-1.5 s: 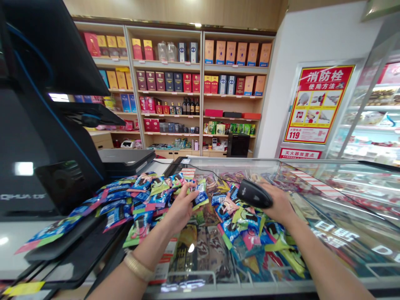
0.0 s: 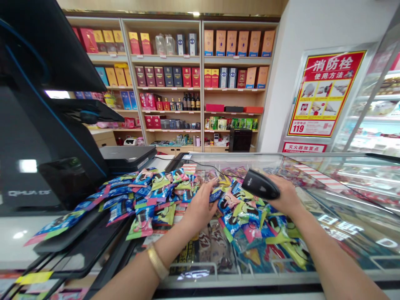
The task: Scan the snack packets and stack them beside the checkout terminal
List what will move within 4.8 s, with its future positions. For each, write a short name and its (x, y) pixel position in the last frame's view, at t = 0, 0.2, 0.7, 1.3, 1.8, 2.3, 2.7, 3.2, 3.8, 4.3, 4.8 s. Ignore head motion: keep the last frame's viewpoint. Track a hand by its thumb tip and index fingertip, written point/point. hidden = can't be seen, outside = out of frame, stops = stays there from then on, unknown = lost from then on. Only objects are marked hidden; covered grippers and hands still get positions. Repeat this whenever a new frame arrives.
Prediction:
black handheld barcode scanner: (260, 185) (265, 181) (261, 183) (258, 186) (258, 187) (253, 194) (248, 201) (246, 202) (257, 189) stops
small blue snack packet: (142, 223) (142, 223) (142, 223) (158, 210) (171, 200) (200, 191) (197, 191) (200, 192) (222, 202) (215, 214) (215, 214)
left hand: (213, 201)/(218, 185) (226, 199)/(229, 194) (193, 210)/(196, 191) (146, 231)/(152, 207) (169, 199)/(170, 188) (205, 192)/(208, 180) (201, 196)/(201, 179) (202, 198)/(204, 180) (218, 211)/(220, 187) (201, 203)/(203, 187) (199, 208)/(200, 200)
right hand: (261, 192)/(260, 186) (265, 188)/(265, 186) (261, 191)/(259, 184) (260, 193)/(257, 187) (258, 193)/(255, 184) (253, 198)/(253, 196) (249, 205)/(247, 201) (248, 207)/(246, 202) (256, 196)/(254, 185) stops

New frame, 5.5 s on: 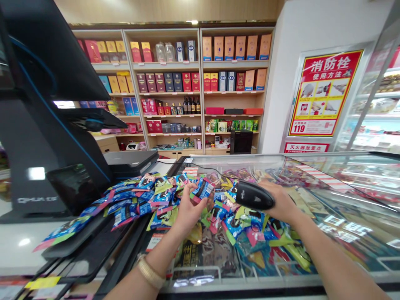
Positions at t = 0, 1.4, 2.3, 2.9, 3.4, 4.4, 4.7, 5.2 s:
black handheld barcode scanner: (254, 196) (267, 184) (262, 188) (252, 197) (265, 185) (266, 184) (265, 186) (254, 198)
small blue snack packet: hidden hidden (200, 177) (211, 185) (233, 189) hidden hidden hidden
small blue snack packet: hidden hidden hidden hidden hidden (205, 196) (202, 186) (203, 188)
left hand: (207, 197)/(197, 189) (193, 184)/(193, 170) (205, 181)/(201, 167) (211, 195)/(215, 175) (227, 200)/(232, 182) (206, 199)/(206, 185) (201, 180)/(201, 177) (201, 179)/(204, 174)
right hand: (255, 202)/(255, 198) (266, 190)/(267, 187) (264, 194)/(260, 187) (254, 201)/(254, 199) (265, 192)/(263, 187) (265, 191)/(264, 184) (265, 192)/(266, 190) (257, 202)/(253, 198)

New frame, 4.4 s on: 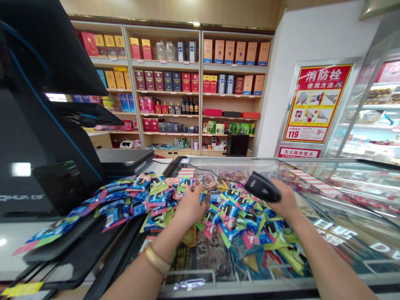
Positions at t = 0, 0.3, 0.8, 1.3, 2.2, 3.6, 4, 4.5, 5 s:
black handheld barcode scanner: (262, 187) (261, 189) (250, 201) (252, 199) (266, 186) (253, 197) (257, 192) (264, 186) (262, 187)
small blue snack packet: (201, 197) (198, 187) (199, 189) (201, 191) hidden hidden hidden hidden hidden
small blue snack packet: hidden hidden hidden hidden hidden hidden hidden (182, 189) (190, 187)
left hand: (202, 201)/(203, 186) (198, 182)/(198, 179) (198, 181)/(201, 176) (202, 185)/(206, 176) (210, 194)/(214, 181) (206, 188)/(200, 181) (208, 189)/(205, 180) (225, 205)/(231, 187) (184, 194)/(187, 189)
right hand: (261, 194)/(261, 188) (261, 195)/(262, 193) (253, 205)/(249, 201) (254, 203)/(252, 199) (263, 192)/(264, 187) (254, 202)/(254, 198) (257, 199)/(255, 191) (263, 192)/(260, 182) (262, 192)/(261, 185)

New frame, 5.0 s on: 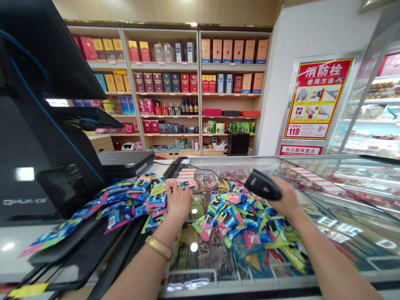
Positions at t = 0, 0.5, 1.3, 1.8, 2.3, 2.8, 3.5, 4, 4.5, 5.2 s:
black handheld barcode scanner: (262, 186) (263, 186) (249, 198) (262, 186) (267, 182) (263, 185) (253, 191) (255, 191) (260, 188) (259, 189)
small blue snack packet: (190, 187) (198, 185) (201, 183) (209, 187) hidden hidden hidden hidden hidden hidden
left hand: (184, 194)/(187, 189) (199, 186)/(201, 184) (204, 196)/(202, 175) (210, 192)/(211, 182) (205, 190)/(206, 179) (195, 189)/(195, 183) (200, 180)/(209, 182) (207, 183)/(209, 179) (211, 191)/(215, 181) (149, 181)/(143, 173)
right hand: (262, 191)/(261, 183) (263, 191)/(261, 185) (252, 203)/(250, 197) (262, 193)/(260, 184) (265, 190)/(264, 178) (260, 192)/(264, 190) (256, 199)/(255, 195) (258, 197)/(253, 186) (260, 194)/(257, 186) (260, 195)/(258, 190)

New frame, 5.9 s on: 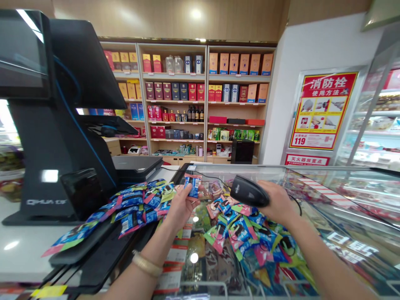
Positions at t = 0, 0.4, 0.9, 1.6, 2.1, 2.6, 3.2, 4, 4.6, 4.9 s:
black handheld barcode scanner: (249, 192) (243, 203) (254, 195) (253, 197) (251, 199) (250, 199) (250, 199) (242, 206) (255, 193) (253, 196)
small blue snack packet: (192, 186) (196, 189) (202, 191) hidden hidden hidden hidden hidden hidden hidden
small blue snack packet: hidden hidden hidden hidden hidden hidden (170, 181) (196, 185) (229, 201) (225, 211)
left hand: (190, 185)/(196, 185) (198, 188)/(200, 188) (201, 195)/(205, 187) (203, 200)/(206, 192) (177, 192)/(176, 189) (175, 189)/(174, 184) (175, 185)/(173, 176) (196, 193)/(198, 177) (218, 212)/(228, 196) (226, 220)/(230, 202)
right hand: (255, 199)/(250, 195) (250, 210)/(245, 204) (257, 202)/(253, 196) (256, 203)/(254, 198) (253, 205)/(253, 202) (251, 205)/(252, 203) (250, 205)/(251, 201) (247, 212)/(245, 209) (258, 201)/(255, 195) (257, 203)/(253, 194)

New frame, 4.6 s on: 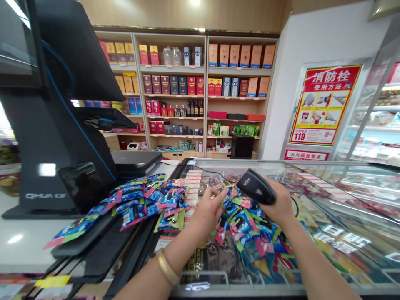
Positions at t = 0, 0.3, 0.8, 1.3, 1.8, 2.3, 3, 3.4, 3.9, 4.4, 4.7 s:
black handheld barcode scanner: (256, 187) (253, 189) (252, 190) (251, 190) (248, 195) (242, 198) (254, 187) (253, 189) (251, 190) (250, 192) (244, 197)
small blue snack packet: (230, 194) (226, 204) (226, 204) (226, 204) (226, 204) hidden hidden hidden hidden hidden hidden
small blue snack packet: hidden hidden hidden (182, 188) (189, 183) (197, 187) (215, 194) hidden hidden hidden hidden
small blue snack packet: hidden hidden hidden hidden hidden hidden hidden hidden hidden (188, 175) (196, 183)
left hand: (218, 206)/(228, 190) (226, 213)/(230, 196) (179, 195)/(176, 185) (181, 191)/(181, 178) (184, 178)/(186, 176) (200, 182)/(196, 179) (211, 202)/(216, 197) (198, 194)/(204, 184) (181, 193)/(186, 180) (193, 181)/(183, 167) (198, 189)/(196, 173)
right hand: (259, 195)/(256, 189) (257, 197)/(253, 188) (256, 197)/(253, 192) (255, 198)/(252, 193) (251, 201)/(247, 195) (249, 206)/(247, 203) (258, 196)/(255, 188) (256, 196)/(254, 191) (255, 197)/(252, 192) (252, 199)/(251, 193) (249, 205)/(246, 199)

